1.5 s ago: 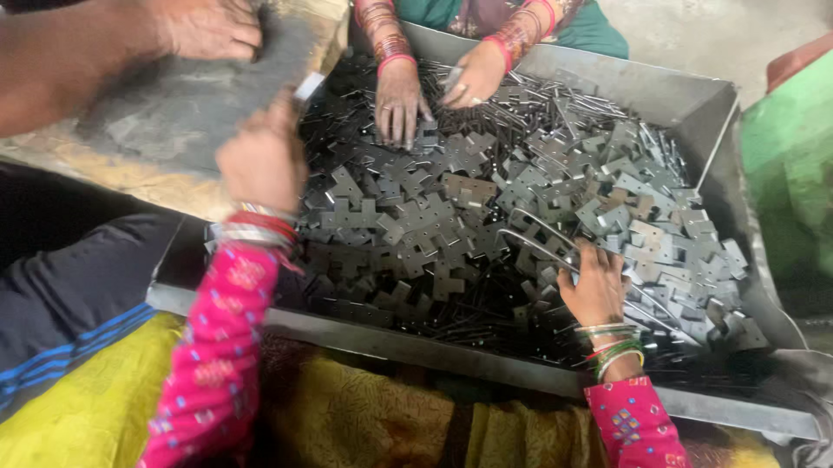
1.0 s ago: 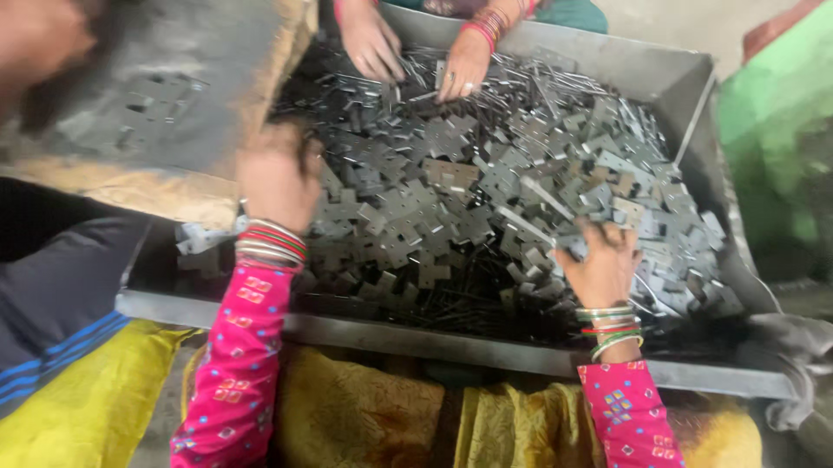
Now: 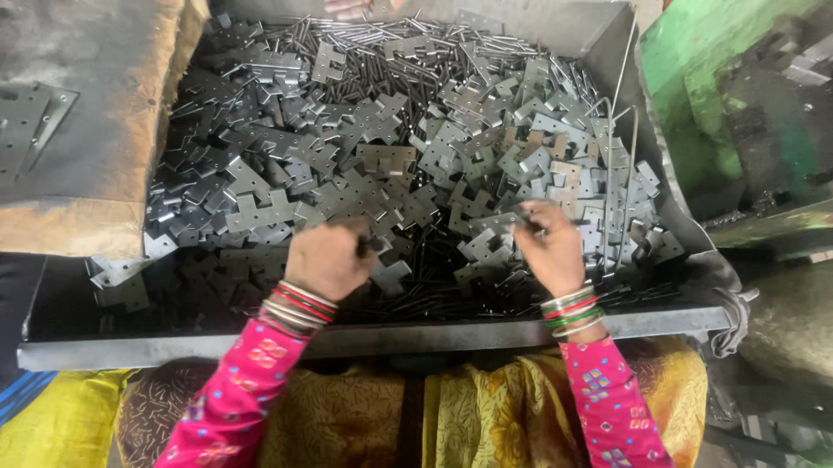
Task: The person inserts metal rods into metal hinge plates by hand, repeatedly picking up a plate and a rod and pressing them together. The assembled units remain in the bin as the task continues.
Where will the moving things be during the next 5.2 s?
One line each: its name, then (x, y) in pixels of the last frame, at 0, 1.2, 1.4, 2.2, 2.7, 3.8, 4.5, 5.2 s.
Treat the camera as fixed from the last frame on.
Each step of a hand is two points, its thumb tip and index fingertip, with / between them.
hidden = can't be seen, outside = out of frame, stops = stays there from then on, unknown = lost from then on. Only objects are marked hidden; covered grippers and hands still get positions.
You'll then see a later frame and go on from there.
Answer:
notched steel hinge plate: (380, 260) (360, 213) (359, 229) (410, 240) (269, 145) outside stops
notched steel hinge plate: (510, 224) (430, 241) (428, 240) (419, 234) (281, 143) hidden hidden hidden
notched steel hinge plate: hidden hidden hidden hidden hidden (542, 241) (450, 253) (403, 222)
notched steel hinge plate: hidden hidden hidden hidden hidden hidden (338, 188) (398, 223)
left hand: (367, 254)/(357, 245) (342, 211)/(343, 209) (349, 218)/(349, 220) (405, 258)/(404, 236) (268, 193)/(266, 156) (354, 239)/(355, 223) (339, 202)/(329, 179) (386, 240)/(385, 215)
right hand: (516, 227)/(523, 208) (436, 258)/(425, 253) (421, 280)/(423, 280) (425, 263)/(432, 238) (473, 275)/(473, 268) (578, 210)/(544, 202) (443, 274)/(445, 270) (440, 270)/(447, 251)

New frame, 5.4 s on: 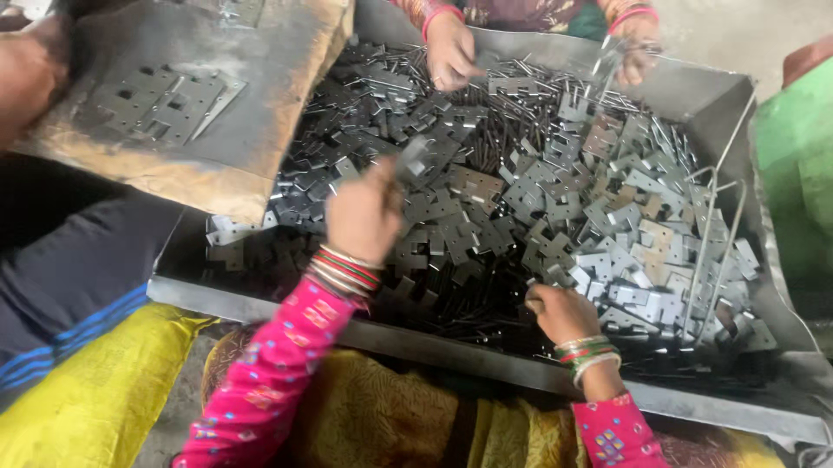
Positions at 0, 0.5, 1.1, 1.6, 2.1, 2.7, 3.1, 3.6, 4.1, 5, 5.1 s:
notched steel hinge plate: (416, 156) (113, 76) (136, 101) hidden hidden hidden hidden hidden hidden hidden hidden
notched steel hinge plate: hidden hidden (583, 289) hidden hidden (547, 272) (525, 286) (382, 134) hidden hidden hidden
notched steel hinge plate: hidden hidden hidden (466, 203) (455, 192) (436, 192) (521, 286) (384, 134) (190, 115) hidden hidden
left hand: (387, 192)/(392, 171) (100, 85)/(88, 75) (453, 248)/(457, 236) (455, 210)/(450, 208) (441, 196)/(448, 184) (425, 180)/(431, 185) (519, 299)/(522, 262) (369, 173)/(371, 143) (283, 130)/(255, 93) (454, 242)/(456, 231) (457, 236)/(456, 218)
right hand: (531, 298)/(532, 294) (571, 275)/(565, 267) (575, 274)/(560, 268) (497, 329)/(497, 318) (492, 327)/(481, 314) (527, 282)/(523, 273) (547, 267)/(521, 257) (582, 248)/(593, 235) (530, 292)/(540, 280) (511, 284)/(512, 278) (506, 285)/(506, 284)

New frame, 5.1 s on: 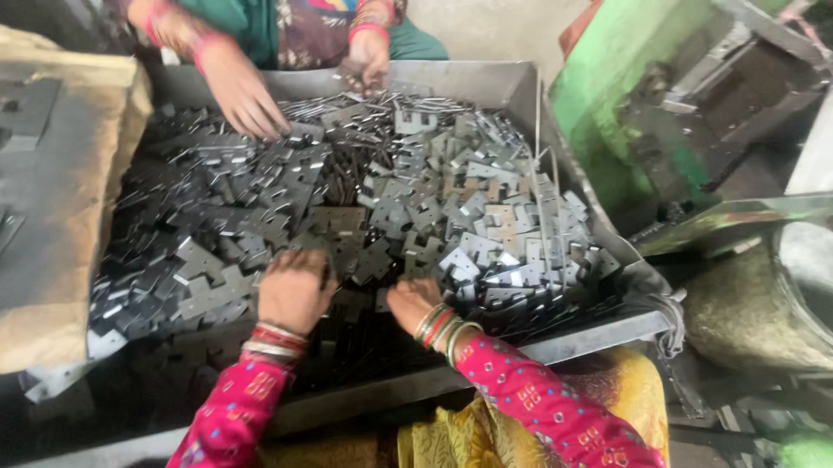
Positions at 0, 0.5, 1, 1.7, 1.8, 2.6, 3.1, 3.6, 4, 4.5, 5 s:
notched steel hinge plate: hidden (262, 234) (382, 297) (330, 252) (314, 238) outside outside hidden hidden hidden hidden
notched steel hinge plate: hidden hidden hidden hidden hidden (476, 202) (417, 285) (440, 263) (458, 244) (390, 279) (184, 190)
notched steel hinge plate: hidden hidden hidden hidden hidden hidden hidden (320, 257) (236, 219) (383, 282) (178, 191)
left hand: (329, 278)/(322, 262) (236, 259)/(245, 227) (386, 312)/(377, 277) (306, 289)/(305, 253) (288, 276)/(290, 246) (251, 246)/(241, 244) (370, 269)/(373, 257) (287, 252)/(287, 235) (232, 253)/(230, 213) (382, 292)/(373, 260) (176, 236)/(167, 205)
right hand: (398, 305)/(398, 303) (417, 256)/(418, 249) (394, 274)/(378, 273) (449, 259)/(455, 249) (465, 244)/(474, 240) (490, 234)/(496, 222) (407, 286)/(422, 276) (405, 299)/(409, 298) (440, 244)/(440, 241) (391, 261)/(374, 259) (462, 252)/(469, 239)

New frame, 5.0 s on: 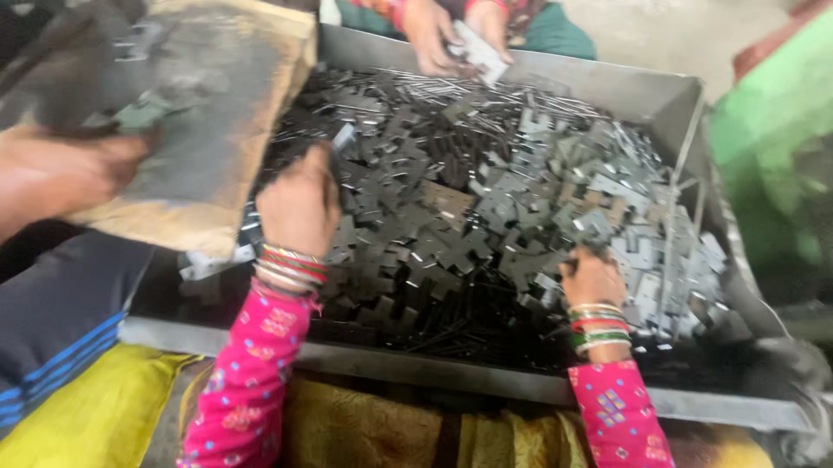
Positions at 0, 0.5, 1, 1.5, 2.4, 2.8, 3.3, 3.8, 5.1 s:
notched steel hinge plate: (341, 143) (152, 149) (152, 149) hidden hidden hidden hidden hidden hidden
notched steel hinge plate: hidden hidden (632, 263) (610, 261) (575, 256) (468, 278) (461, 284) (478, 283) hidden
notched steel hinge plate: hidden hidden hidden hidden (379, 209) (452, 278) (461, 284) (478, 283) hidden
left hand: (324, 181)/(325, 153) (254, 166)/(231, 141) (428, 262)/(435, 248) (470, 258)/(473, 245) (377, 198)/(383, 198) (462, 292)/(457, 270) (451, 287)/(458, 266) (459, 295)/(475, 270) (429, 269)/(436, 258)
right hand: (562, 268)/(574, 257) (557, 272)/(569, 254) (666, 253)/(654, 241) (495, 288)/(499, 290) (554, 245)/(551, 243) (477, 267)/(476, 259) (537, 317)/(534, 296) (527, 309)/(533, 286) (605, 260)/(583, 267)

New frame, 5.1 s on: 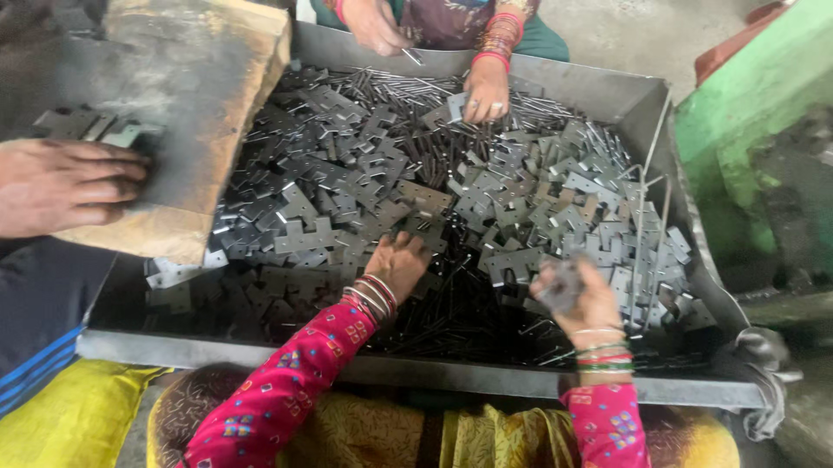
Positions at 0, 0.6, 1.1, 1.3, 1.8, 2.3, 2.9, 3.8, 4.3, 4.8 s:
notched steel hinge plate: (560, 286) (550, 267) (543, 251) (520, 278) (336, 148) hidden hidden hidden hidden hidden
notched steel hinge plate: hidden hidden (392, 213) (404, 229) (336, 148) hidden hidden hidden hidden hidden
notched steel hinge plate: hidden hidden hidden hidden hidden hidden hidden (391, 224) (406, 199) (141, 124)
notched steel hinge plate: hidden hidden hidden hidden hidden hidden (535, 268) (539, 295) (406, 199) hidden
left hand: (411, 265)/(418, 255) (413, 268)/(429, 262) (376, 192)/(381, 191) (400, 217)/(409, 208) (316, 182)/(310, 166) (228, 146)/(222, 137) (439, 284)/(457, 262) (400, 234)/(406, 201) (383, 222)/(380, 216) (149, 160)/(129, 153)
right hand: (582, 252)/(561, 259) (468, 295)/(470, 294) (523, 246)/(519, 244) (521, 255)/(503, 254) (531, 249)/(531, 234) (533, 303)/(544, 287) (528, 277)/(519, 279) (530, 275)/(517, 274) (508, 266)/(522, 262) (534, 264)/(550, 257)

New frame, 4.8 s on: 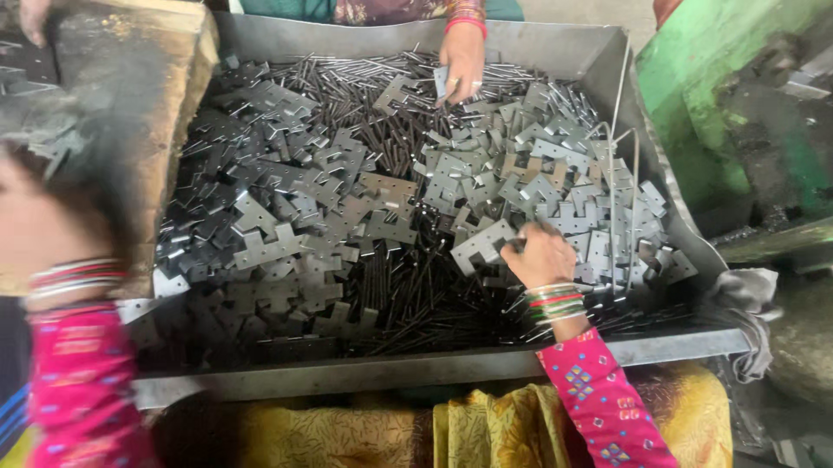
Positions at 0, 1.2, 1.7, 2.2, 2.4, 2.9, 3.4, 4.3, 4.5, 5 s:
notched steel hinge plate: hidden (327, 221) (394, 237) (203, 133) (38, 173) (15, 194) hidden hidden hidden hidden
notched steel hinge plate: (483, 246) hidden (463, 256) (203, 133) (38, 173) (15, 194) hidden hidden hidden hidden
notched steel hinge plate: hidden hidden hidden hidden hidden hidden (335, 221) (400, 265) (386, 239) (42, 171)
notched steel hinge plate: hidden hidden hidden hidden hidden (511, 213) (413, 254) (422, 270) (386, 239) (42, 171)
left hand: (64, 190)/(36, 184) (322, 211)/(322, 207) (401, 242)/(395, 220) (183, 177)/(178, 161) (31, 192)/(18, 155) (320, 245)/(320, 250) (303, 201)/(337, 223) (418, 269)/(399, 243) (382, 260)/(377, 246) (34, 188)/(8, 166)
right hand: (506, 249)/(520, 240) (419, 282)/(412, 277) (455, 247)/(436, 240) (463, 261)/(480, 245) (461, 264)/(469, 248) (525, 231)/(525, 210) (412, 260)/(421, 259) (436, 242)/(418, 248) (413, 257)/(415, 252) (461, 245)/(471, 225)

